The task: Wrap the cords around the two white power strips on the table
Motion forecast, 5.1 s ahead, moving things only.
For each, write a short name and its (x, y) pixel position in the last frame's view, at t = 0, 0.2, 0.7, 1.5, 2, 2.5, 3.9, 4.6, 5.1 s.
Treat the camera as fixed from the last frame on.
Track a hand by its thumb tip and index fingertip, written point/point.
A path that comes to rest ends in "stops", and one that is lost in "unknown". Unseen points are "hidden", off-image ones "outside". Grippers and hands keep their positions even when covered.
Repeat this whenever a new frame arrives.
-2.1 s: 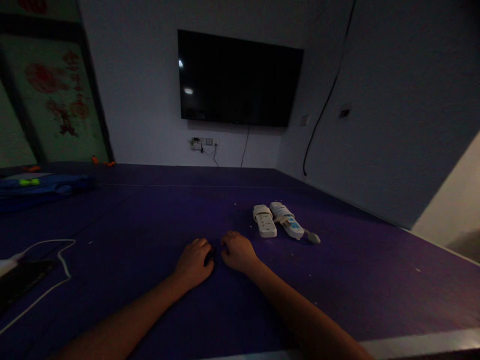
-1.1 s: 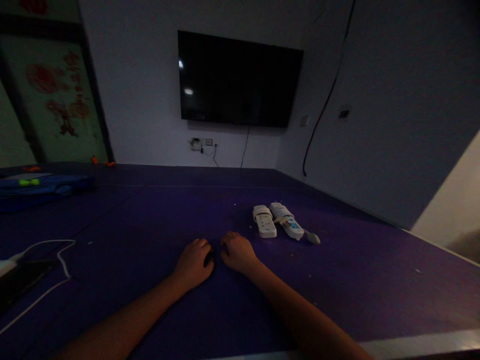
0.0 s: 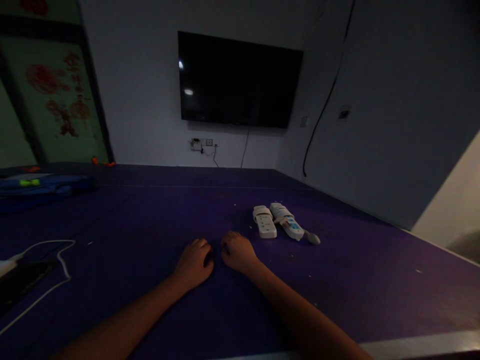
white power strip with plain white sockets: (265, 222) (265, 222) (265, 222) (265, 222) (265, 222) (265, 222) (262, 220) (258, 219) (212, 210)
left hand: (210, 261)/(212, 258) (210, 261)/(212, 258) (210, 260)/(212, 258) (210, 260)/(212, 258) (210, 245)/(202, 263) (209, 228)/(206, 242) (211, 232)/(203, 247) (210, 227)/(202, 243) (203, 219)/(202, 213)
right hand: (225, 252)/(222, 248) (225, 252)/(222, 247) (226, 252)/(222, 247) (225, 251)/(222, 247) (234, 227)/(238, 238) (293, 205)/(295, 204) (259, 223)/(265, 213) (257, 221)/(265, 205) (219, 232)/(210, 211)

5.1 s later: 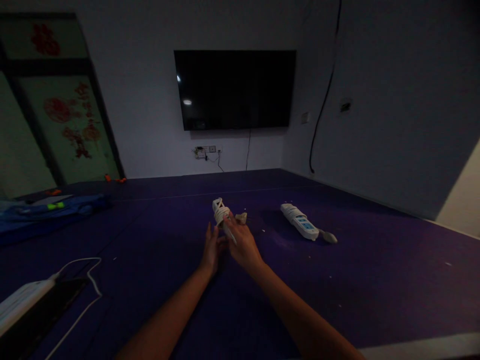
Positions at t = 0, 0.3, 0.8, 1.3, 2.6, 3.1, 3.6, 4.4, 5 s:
white power strip with plain white sockets: (223, 217) (210, 224) (220, 245) (214, 250) (220, 245) (217, 243) stops
left hand: (216, 227)/(214, 220) (209, 225)/(221, 224) (214, 229)/(227, 235) (209, 234)/(225, 245) (221, 234)/(229, 236) unknown
right hand: (232, 238)/(222, 218) (223, 248)/(209, 230) (244, 225)/(242, 213) (234, 240)/(229, 239) (250, 217)/(248, 218) (255, 223)/(250, 213) (234, 236)/(231, 236) (238, 226)/(236, 224) (245, 225)/(247, 232)

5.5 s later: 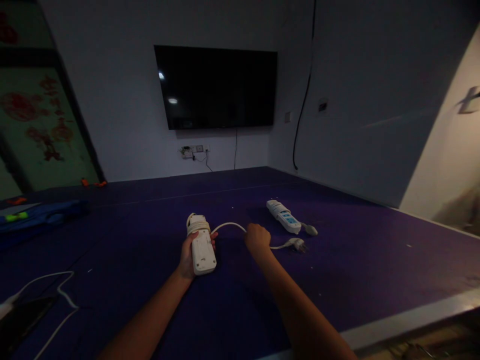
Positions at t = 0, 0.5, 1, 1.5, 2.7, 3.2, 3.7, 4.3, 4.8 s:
right hand: (250, 232)/(248, 234) (238, 223)/(228, 219) (251, 231)/(241, 226) (217, 236)/(216, 224) (228, 223)/(230, 215) (223, 246)/(217, 243) (226, 231)/(225, 232) (228, 221)/(227, 223) (227, 222)/(226, 225)

